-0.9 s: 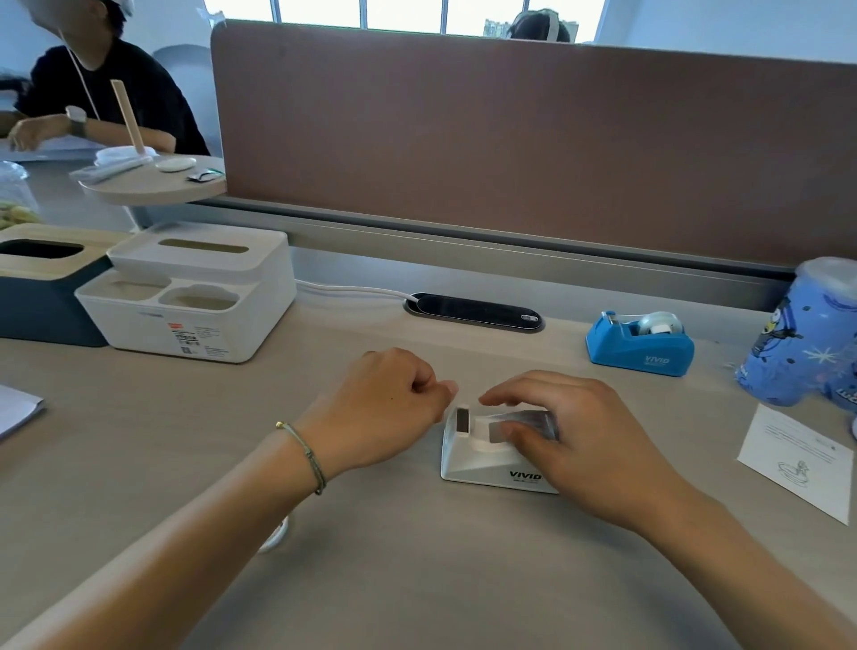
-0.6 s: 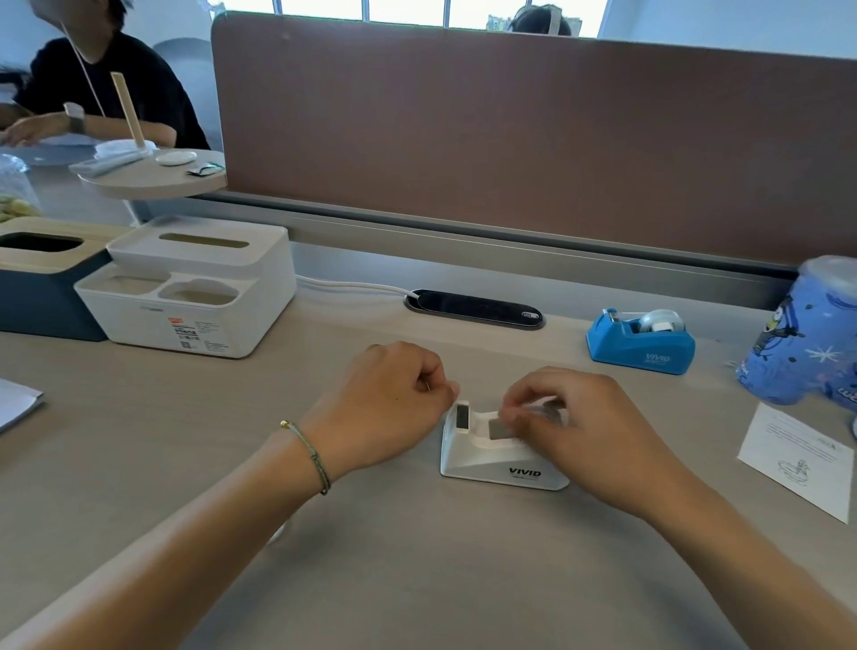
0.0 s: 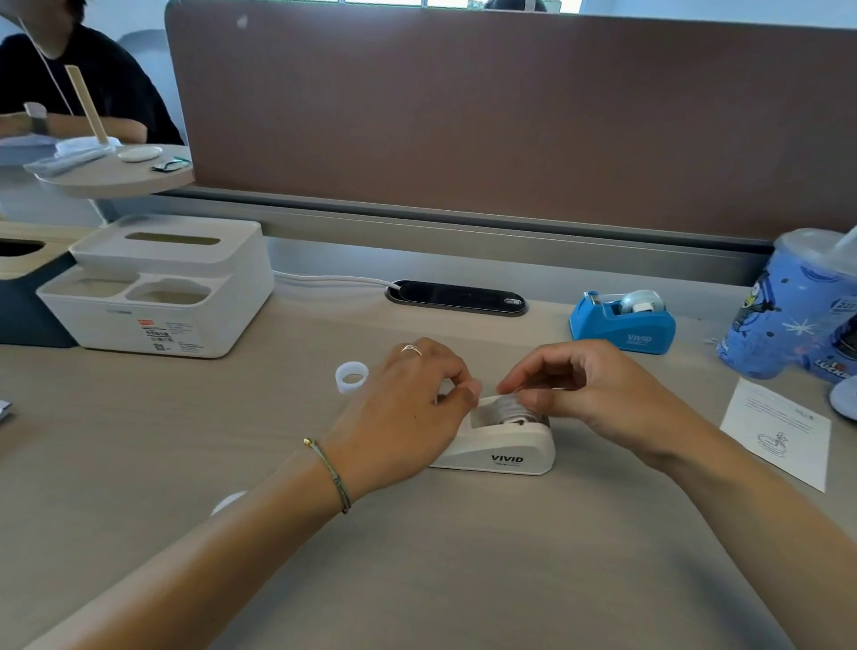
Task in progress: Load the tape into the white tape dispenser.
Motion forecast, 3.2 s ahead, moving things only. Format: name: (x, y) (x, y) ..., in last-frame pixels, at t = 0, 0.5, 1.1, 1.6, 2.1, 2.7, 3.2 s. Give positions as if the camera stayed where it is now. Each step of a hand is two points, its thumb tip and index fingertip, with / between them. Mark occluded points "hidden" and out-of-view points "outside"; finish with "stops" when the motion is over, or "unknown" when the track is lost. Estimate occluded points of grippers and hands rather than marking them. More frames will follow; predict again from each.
white tape dispenser: (494, 441) (494, 441) (494, 441) (494, 441) (487, 441) (635, 371) (657, 355)
clear tape roll: (516, 411) (519, 410) (509, 407) (509, 410) (509, 412) (647, 347) (663, 335)
left hand: (472, 378)/(473, 400) (493, 389)/(492, 415) (445, 372)/(449, 399) (430, 389)/(425, 415) (437, 458)/(447, 387) (597, 374)/(578, 338) (618, 361)/(595, 324)
right hand: (519, 400)/(502, 388) (520, 402)/(503, 387) (482, 406)/(451, 393) (485, 422)/(440, 413) (508, 469)/(502, 376) (640, 387)/(649, 331) (661, 368)/(670, 324)

